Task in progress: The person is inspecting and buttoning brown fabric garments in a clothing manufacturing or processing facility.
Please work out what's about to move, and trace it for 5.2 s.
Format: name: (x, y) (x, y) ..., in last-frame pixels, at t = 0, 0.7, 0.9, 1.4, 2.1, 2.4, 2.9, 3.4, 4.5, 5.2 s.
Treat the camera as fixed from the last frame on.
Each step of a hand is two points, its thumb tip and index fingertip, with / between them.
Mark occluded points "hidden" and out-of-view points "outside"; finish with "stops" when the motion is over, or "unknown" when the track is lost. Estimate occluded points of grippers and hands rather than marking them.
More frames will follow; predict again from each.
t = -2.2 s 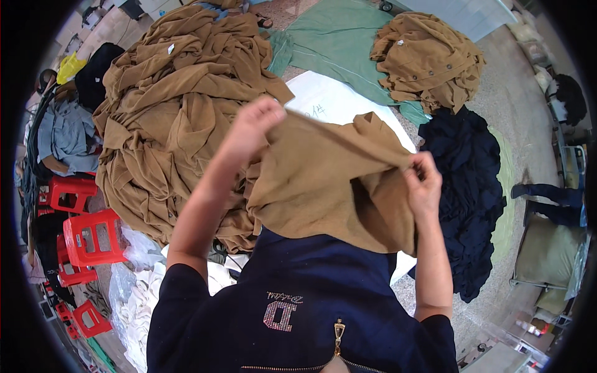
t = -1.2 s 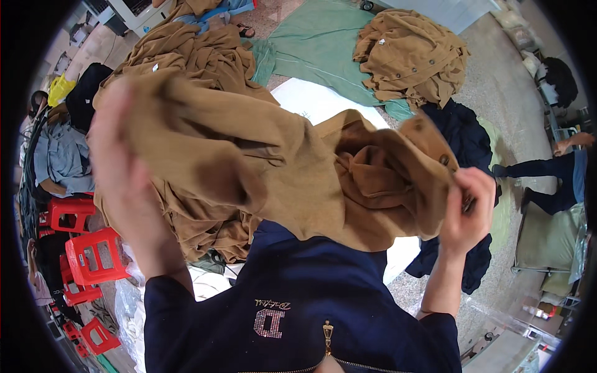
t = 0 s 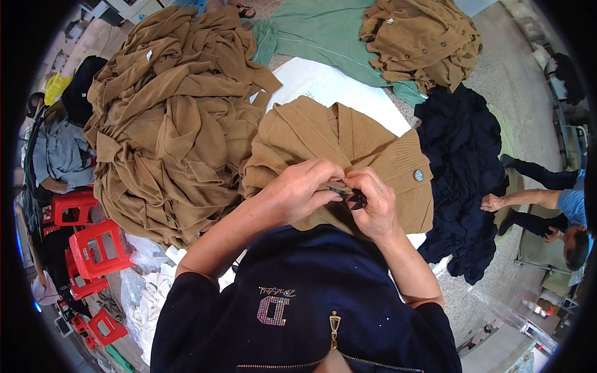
brown knit cardigan: (338, 154) (340, 157) (341, 168) (340, 169) (344, 175) (338, 171) (338, 168) (335, 149) (332, 154) (344, 155)
small black thread snips: (351, 198) (378, 189) (385, 186) (402, 186) (400, 234) (392, 225) (376, 211) (360, 195) (357, 189) (355, 187)
left hand: (336, 199)/(338, 182) (337, 174)/(327, 172) (285, 176)/(281, 171) (268, 179)/(265, 179) (210, 196)/(208, 194) (219, 187)/(218, 187) (288, 210)/(276, 190) (326, 196)/(326, 194) (338, 193)/(335, 186) (337, 184)/(334, 182)
right hand: (345, 194)/(348, 182) (357, 181)/(359, 169) (386, 185)/(381, 175) (405, 191)/(402, 177) (394, 216)/(402, 212) (369, 175)/(378, 172) (436, 185)/(434, 185) (359, 196)/(362, 185) (348, 187)/(349, 183) (347, 189)/(350, 179)

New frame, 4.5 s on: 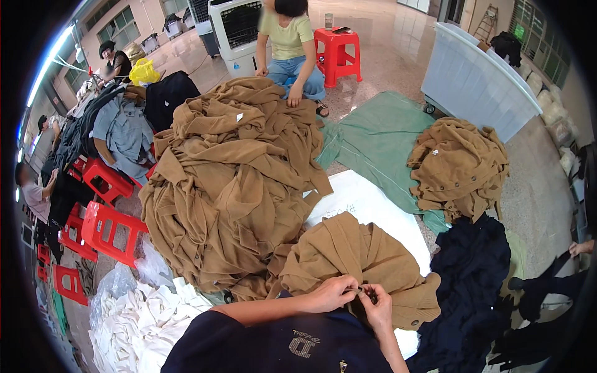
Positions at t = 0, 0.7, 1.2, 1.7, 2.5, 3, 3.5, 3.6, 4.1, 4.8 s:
small black thread snips: (369, 295) (368, 292) (367, 299) (365, 296) (359, 302) (359, 304) (344, 306) (341, 313) (388, 309) (437, 315)
left hand: (354, 293)/(353, 287) (355, 287)/(354, 284) (351, 287)/(346, 289) (349, 288)/(346, 290) (355, 294)/(348, 293) (353, 295)/(347, 294) (328, 295)/(334, 285) (332, 296)/(336, 285) (330, 287)/(326, 278) (326, 257)/(333, 245)
right hand: (363, 291)/(365, 288) (362, 292)/(366, 286) (361, 295)/(365, 292) (361, 297)/(364, 293) (360, 301)/(364, 297) (359, 306)/(364, 299) (343, 309)/(348, 299) (342, 310)/(344, 299) (380, 301)/(382, 298) (420, 311)/(427, 306)

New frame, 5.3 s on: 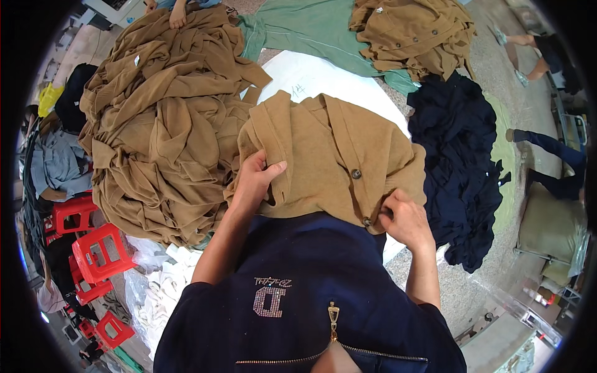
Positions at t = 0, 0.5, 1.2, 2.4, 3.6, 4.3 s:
small black thread snips: (392, 178) (354, 165) (366, 203) (340, 176) (354, 176) hidden
left hand: (283, 163)/(285, 152) (293, 204)/(277, 199) (287, 165)/(277, 162) (312, 174)/(306, 169) (249, 170)/(247, 169) (258, 148)/(261, 150)
right hand: (385, 214)/(384, 208) (366, 174)/(364, 161) (363, 191)/(355, 183) (322, 174)/(333, 170) (353, 175)/(356, 168) (391, 166)/(388, 155)

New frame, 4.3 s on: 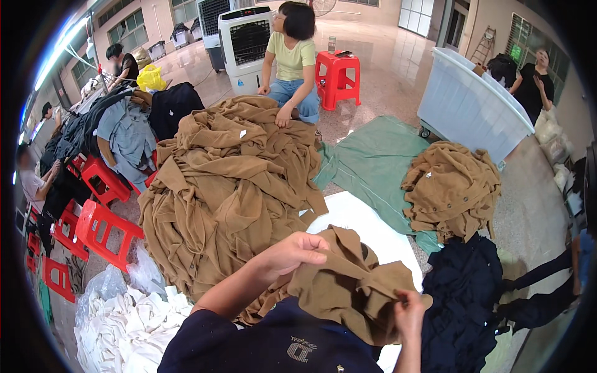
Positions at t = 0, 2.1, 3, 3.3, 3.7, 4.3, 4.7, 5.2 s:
brown knit cardigan: (354, 284) (344, 272) (349, 283) (357, 279) (355, 283) stops
small black thread snips: hidden hidden (404, 298) (391, 301) (382, 302) (380, 303) (381, 303) (378, 309)
left hand: (325, 260)/(324, 262) (367, 299)/(358, 293) (309, 264)/(308, 261) (323, 277)/(321, 273) (331, 284)/(327, 280) (328, 284)/(326, 279) (328, 284)/(325, 279) (319, 270)/(316, 272)
right hand: (400, 304)/(400, 295) (377, 295)/(382, 293) (401, 300)/(402, 296) (389, 304)/(393, 297) (384, 305)/(388, 296) (382, 306)/(387, 296) (383, 305)/(386, 297) (403, 306)/(405, 299)

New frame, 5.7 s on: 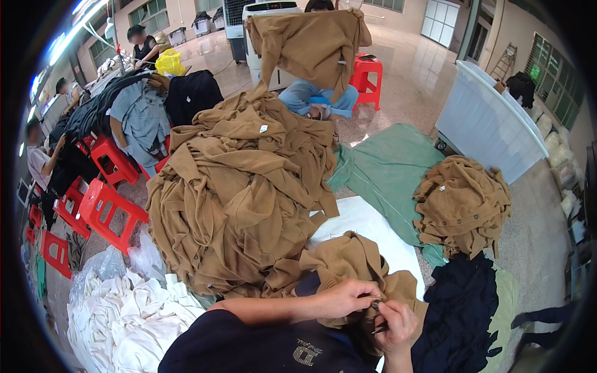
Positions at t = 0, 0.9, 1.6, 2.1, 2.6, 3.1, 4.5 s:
brown knit cardigan: (359, 278) (365, 283) (374, 289) (372, 287) (364, 290) (361, 292) (371, 287)
small black thread snips: (380, 329) (365, 322) (370, 316) (366, 313) (374, 324) (404, 315) (362, 317)
left hand: (377, 303)/(375, 304) (351, 321)/(358, 309) (352, 311)/(359, 299) (350, 303)/(350, 301) (316, 286)/(314, 281) (325, 292)/(319, 292) (348, 315)/(356, 306)
right hand: (378, 314)/(381, 306) (355, 317)/(366, 306) (359, 312)/(366, 310) (362, 311)/(367, 308) (367, 325)/(374, 318) (402, 315)/(405, 307) (346, 313)/(358, 306)

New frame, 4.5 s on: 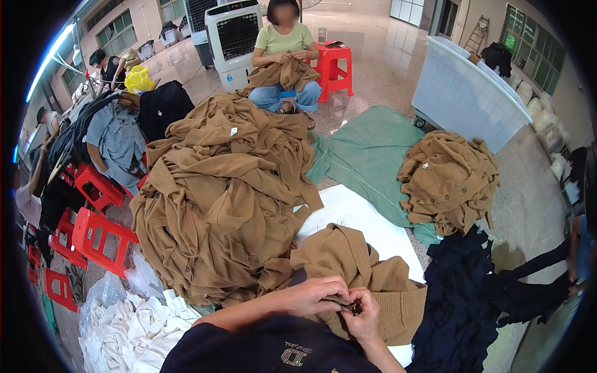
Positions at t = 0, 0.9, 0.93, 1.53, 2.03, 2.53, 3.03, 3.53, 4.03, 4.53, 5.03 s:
brown knit cardigan: (359, 278) (358, 278) (358, 278) (358, 278) (360, 281) (363, 288) (532, 186) (487, 126) hidden hidden hidden
small black thread snips: (354, 309) (357, 306) (357, 306) (359, 306) hidden hidden hidden hidden (415, 291) (342, 272) hidden
brown knit cardigan: hidden hidden hidden hidden hidden hidden hidden (190, 230) (192, 222) (226, 226) (266, 239)
left hand: (339, 310)/(345, 299) (337, 307)/(337, 302) (337, 307)/(338, 301) (340, 308)/(332, 301) (340, 309)/(334, 303) (282, 254)/(291, 262) (271, 268)/(275, 273) (286, 265)/(287, 267) (203, 241)/(189, 234) (288, 229)/(294, 220) (358, 293)/(358, 269)
right hand: (338, 307)/(349, 299) (346, 305)/(351, 301) (346, 305)/(351, 301) (345, 304)/(352, 301) (342, 309)/(344, 298) (331, 301)/(329, 291) (534, 85)/(536, 88) (509, 180)/(509, 181) (407, 288)/(406, 288) (320, 282)/(331, 257) (364, 272)/(364, 258)

